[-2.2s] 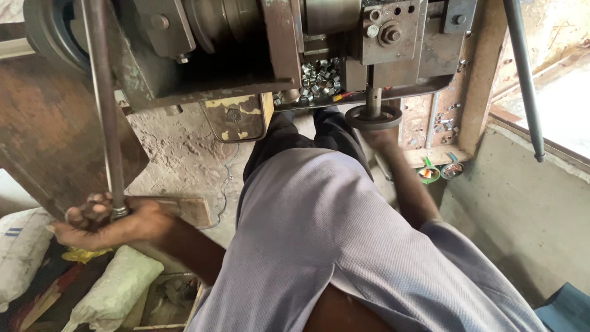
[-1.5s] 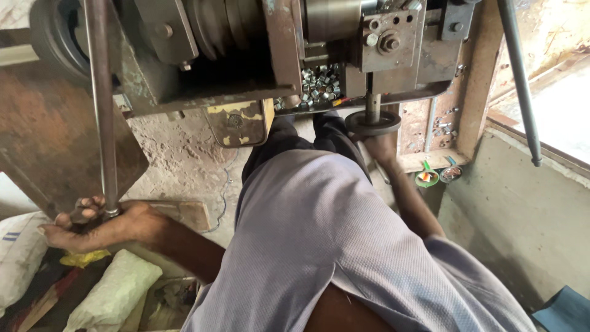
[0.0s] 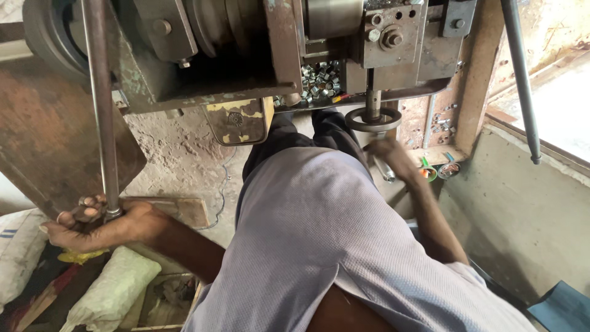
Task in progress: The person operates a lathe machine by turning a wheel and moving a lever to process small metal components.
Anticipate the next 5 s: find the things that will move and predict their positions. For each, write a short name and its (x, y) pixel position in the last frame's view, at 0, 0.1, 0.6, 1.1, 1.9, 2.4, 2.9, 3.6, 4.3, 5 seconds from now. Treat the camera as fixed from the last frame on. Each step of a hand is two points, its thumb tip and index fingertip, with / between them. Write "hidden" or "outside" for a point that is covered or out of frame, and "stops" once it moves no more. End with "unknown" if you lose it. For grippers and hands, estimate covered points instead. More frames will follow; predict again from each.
left hand: (51, 238)/(62, 215) (58, 242)/(60, 216) (49, 241)/(60, 217) (51, 241)/(62, 218) (50, 241)/(65, 215) (68, 239)/(61, 219) (48, 237)/(67, 214) (43, 236)/(64, 218) (51, 235)/(64, 214) (75, 239)/(66, 222)
right hand: (371, 138)/(366, 142) (352, 134)/(352, 133) (367, 135)/(363, 135) (398, 120)/(380, 120) (354, 125)/(352, 130) (347, 132)/(350, 135) (366, 135)/(363, 134) (418, 113)/(388, 123) (371, 123)/(364, 131) (364, 118)/(367, 119)

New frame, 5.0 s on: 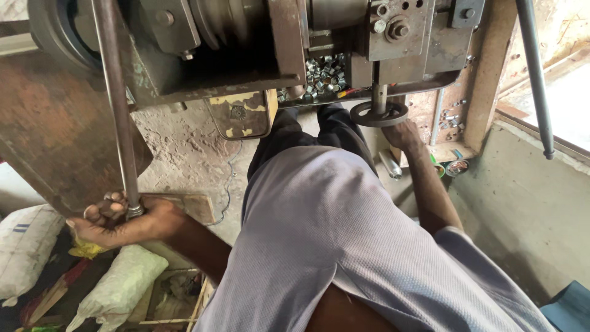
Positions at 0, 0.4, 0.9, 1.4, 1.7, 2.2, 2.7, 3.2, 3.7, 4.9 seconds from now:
long steel lathe lever: (120, 106) (109, 102) (109, 100) (108, 102) (111, 103) (107, 101) (110, 100) (110, 98) (107, 100) (115, 101)
left hand: (83, 230)/(75, 214) (52, 229)/(74, 209) (52, 225)/(74, 209) (50, 226)/(76, 212) (59, 229)/(75, 209) (51, 226)/(75, 208) (49, 225)/(72, 208) (52, 226)/(73, 209) (51, 226)/(73, 210) (75, 235)/(72, 214)
right hand: (371, 113)/(374, 114) (384, 125)/(380, 123) (415, 111)/(391, 114) (425, 108)/(392, 123) (377, 118)/(370, 128) (364, 131)/(362, 143) (361, 133)/(358, 133) (388, 118)/(374, 132) (427, 109)/(398, 130) (373, 116)/(367, 117)

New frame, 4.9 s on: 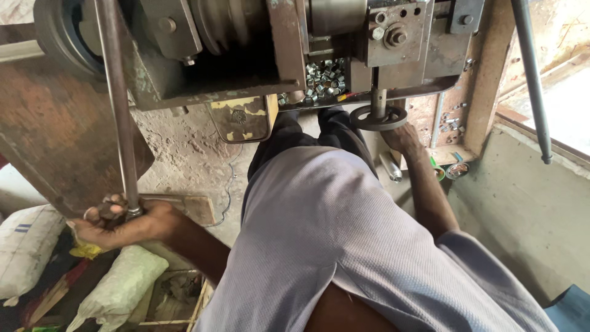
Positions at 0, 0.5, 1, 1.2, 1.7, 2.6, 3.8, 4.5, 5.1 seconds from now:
long steel lathe lever: (121, 106) (111, 103) (111, 106) (111, 106) (111, 106) (112, 104) (106, 110) (110, 109) (111, 109)
left hand: (81, 238)/(78, 217) (58, 231)/(76, 213) (57, 233)/(78, 215) (55, 233)/(80, 215) (56, 232)/(80, 213) (57, 230)/(70, 209) (56, 234)/(73, 214) (67, 235)/(78, 208) (56, 229)/(75, 213)
right hand: (374, 120)/(369, 120) (361, 129)/(363, 125) (427, 114)/(395, 129) (429, 115)/(402, 135) (354, 124)/(351, 127) (363, 131)/(360, 133) (424, 110)/(399, 136) (361, 130)/(358, 136) (391, 127)/(384, 123)

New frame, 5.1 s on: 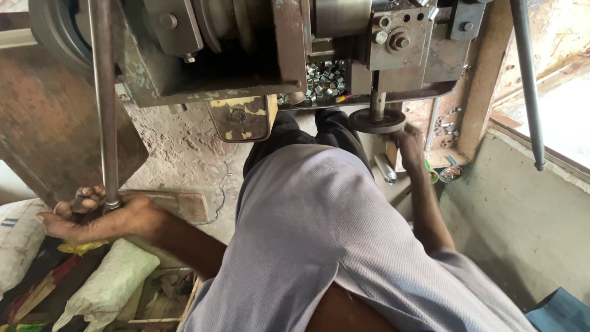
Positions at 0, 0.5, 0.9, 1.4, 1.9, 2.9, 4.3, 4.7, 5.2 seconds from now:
long steel lathe lever: (106, 102) (107, 103) (107, 105) (109, 106) (120, 108) (110, 102) (122, 107) (110, 103) (109, 101)
left hand: (45, 225)/(65, 208) (42, 224)/(66, 210) (49, 227)/(66, 208) (52, 230)/(69, 208) (86, 225)/(59, 217) (61, 232)/(53, 209) (92, 220)/(63, 217) (50, 232)/(58, 210) (47, 222)/(73, 210)
right hand: (387, 130)/(380, 126) (416, 119)/(387, 125) (426, 120)/(398, 139) (353, 123)/(353, 128) (364, 123)/(358, 124) (420, 116)/(391, 118) (372, 123)/(362, 117) (385, 125)/(378, 123) (420, 118)/(390, 123)

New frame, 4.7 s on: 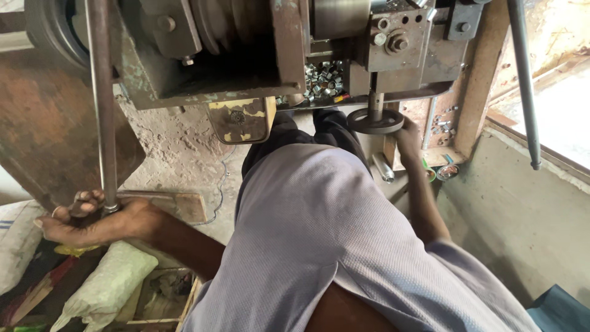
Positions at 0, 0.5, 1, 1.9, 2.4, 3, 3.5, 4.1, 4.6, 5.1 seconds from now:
left hand: (45, 235)/(53, 213) (42, 225)/(68, 213) (42, 230)/(62, 213) (65, 234)/(69, 213) (40, 226)/(65, 213) (46, 231)/(59, 208) (78, 228)/(58, 214) (86, 218)/(57, 220) (49, 233)/(51, 208) (52, 233)/(57, 208)
right hand: (382, 126)/(376, 124) (417, 119)/(387, 124) (421, 118)/(395, 139) (369, 122)/(363, 121) (370, 129)/(364, 121) (423, 119)/(389, 123) (376, 125)/(367, 132) (351, 130)/(352, 135) (374, 134)/(364, 145) (403, 120)/(383, 125)

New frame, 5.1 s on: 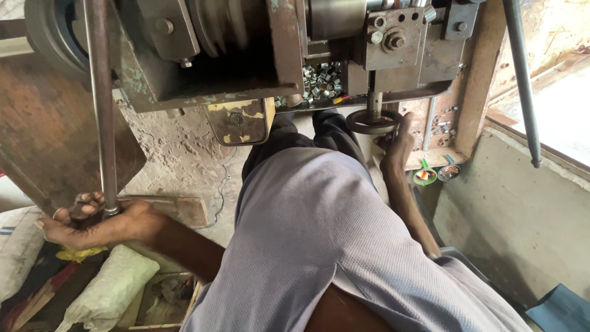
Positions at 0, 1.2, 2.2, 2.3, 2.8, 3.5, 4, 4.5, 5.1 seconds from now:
left hand: (54, 234)/(59, 209) (52, 230)/(72, 209) (53, 231)/(69, 211) (50, 232)/(68, 212) (50, 229)/(72, 214) (68, 234)/(63, 207) (84, 230)/(66, 214) (40, 234)/(62, 217) (46, 232)/(67, 214)
right hand: (403, 118)/(383, 123) (383, 140)/(376, 145) (361, 135)/(358, 135) (380, 129)/(371, 131) (423, 118)/(392, 134) (379, 123)/(372, 128) (368, 122)/(362, 121) (356, 130)/(356, 125) (420, 118)/(392, 137)

